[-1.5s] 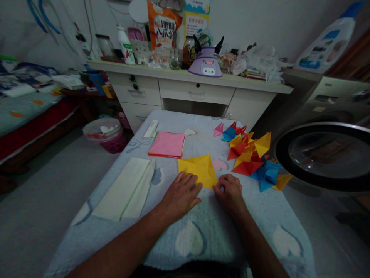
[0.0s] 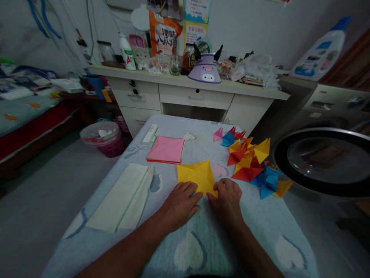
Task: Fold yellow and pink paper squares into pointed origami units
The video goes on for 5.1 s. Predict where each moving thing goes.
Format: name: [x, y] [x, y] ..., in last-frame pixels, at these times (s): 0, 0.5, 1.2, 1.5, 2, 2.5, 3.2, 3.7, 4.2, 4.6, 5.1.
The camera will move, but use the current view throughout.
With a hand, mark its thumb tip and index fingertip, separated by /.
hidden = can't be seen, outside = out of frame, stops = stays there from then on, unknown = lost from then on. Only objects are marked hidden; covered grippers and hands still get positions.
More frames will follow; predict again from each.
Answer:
left hand: [199, 208]/[204, 195] [198, 205]/[199, 197] [193, 197]/[192, 197] [192, 197]/[193, 196] [191, 197]/[191, 197] [184, 196]/[186, 196] [185, 195]/[184, 194] [182, 193]/[180, 195] [180, 192]/[179, 195] stops
right hand: [211, 193]/[214, 189] [209, 197]/[201, 195] [199, 203]/[196, 191] [199, 203]/[195, 191] [199, 203]/[195, 191] [199, 203]/[196, 191] [212, 209]/[210, 197] [221, 210]/[218, 199] [224, 209]/[220, 200] [222, 196]/[222, 196] [209, 183]/[214, 181]

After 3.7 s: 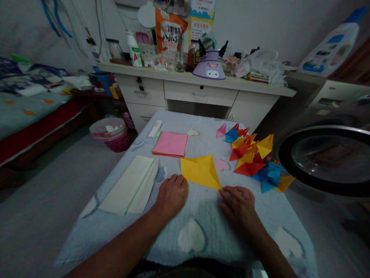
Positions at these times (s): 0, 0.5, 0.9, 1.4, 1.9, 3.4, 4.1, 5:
left hand: [185, 185]/[184, 187] [183, 184]/[182, 187] [183, 184]/[182, 187] [182, 183]/[182, 185] [181, 180]/[182, 181] [180, 174]/[183, 162] [180, 178]/[182, 162] [190, 192]/[193, 194]
right hand: [223, 202]/[220, 192] [226, 201]/[222, 193] [224, 189]/[224, 190] [212, 177]/[216, 175] [215, 176]/[215, 176] [205, 188]/[202, 173] [216, 189]/[208, 188] [218, 191]/[214, 191]

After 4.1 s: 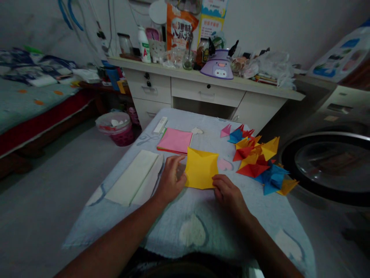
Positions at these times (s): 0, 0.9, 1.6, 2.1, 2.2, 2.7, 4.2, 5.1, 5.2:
left hand: [184, 175]/[186, 158] [192, 189]/[195, 191] [193, 184]/[194, 184] [192, 178]/[195, 168] [191, 178]/[196, 169] [196, 185]/[202, 182] [185, 183]/[185, 187] [186, 183]/[191, 185] [185, 183]/[191, 184]
right hand: [218, 188]/[210, 187] [220, 190]/[217, 189] [221, 189]/[218, 190] [221, 186]/[221, 189] [220, 186]/[221, 189] [220, 186]/[222, 187] [231, 190]/[226, 181] [224, 191]/[221, 177] [224, 192]/[220, 178]

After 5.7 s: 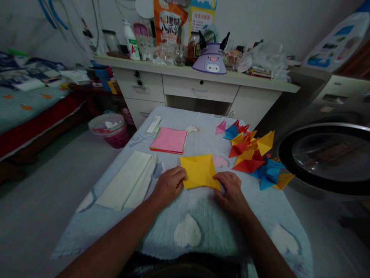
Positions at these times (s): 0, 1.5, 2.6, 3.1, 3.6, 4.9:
left hand: [178, 182]/[186, 182] [185, 183]/[190, 183] [185, 184]/[189, 183] [184, 181]/[187, 183] [177, 177]/[183, 178] [182, 176]/[180, 167]
right hand: [217, 190]/[214, 180] [212, 191]/[211, 179] [212, 190]/[212, 177] [221, 186]/[215, 175] [222, 183]/[217, 175] [211, 166]/[207, 163]

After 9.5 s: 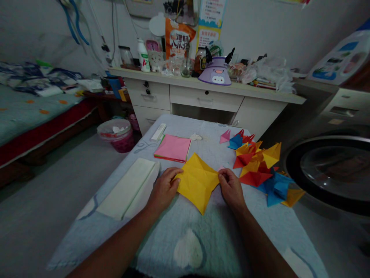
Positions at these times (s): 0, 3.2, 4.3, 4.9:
left hand: [177, 180]/[183, 173] [182, 185]/[184, 168] [182, 188]/[189, 172] [187, 195]/[195, 177]

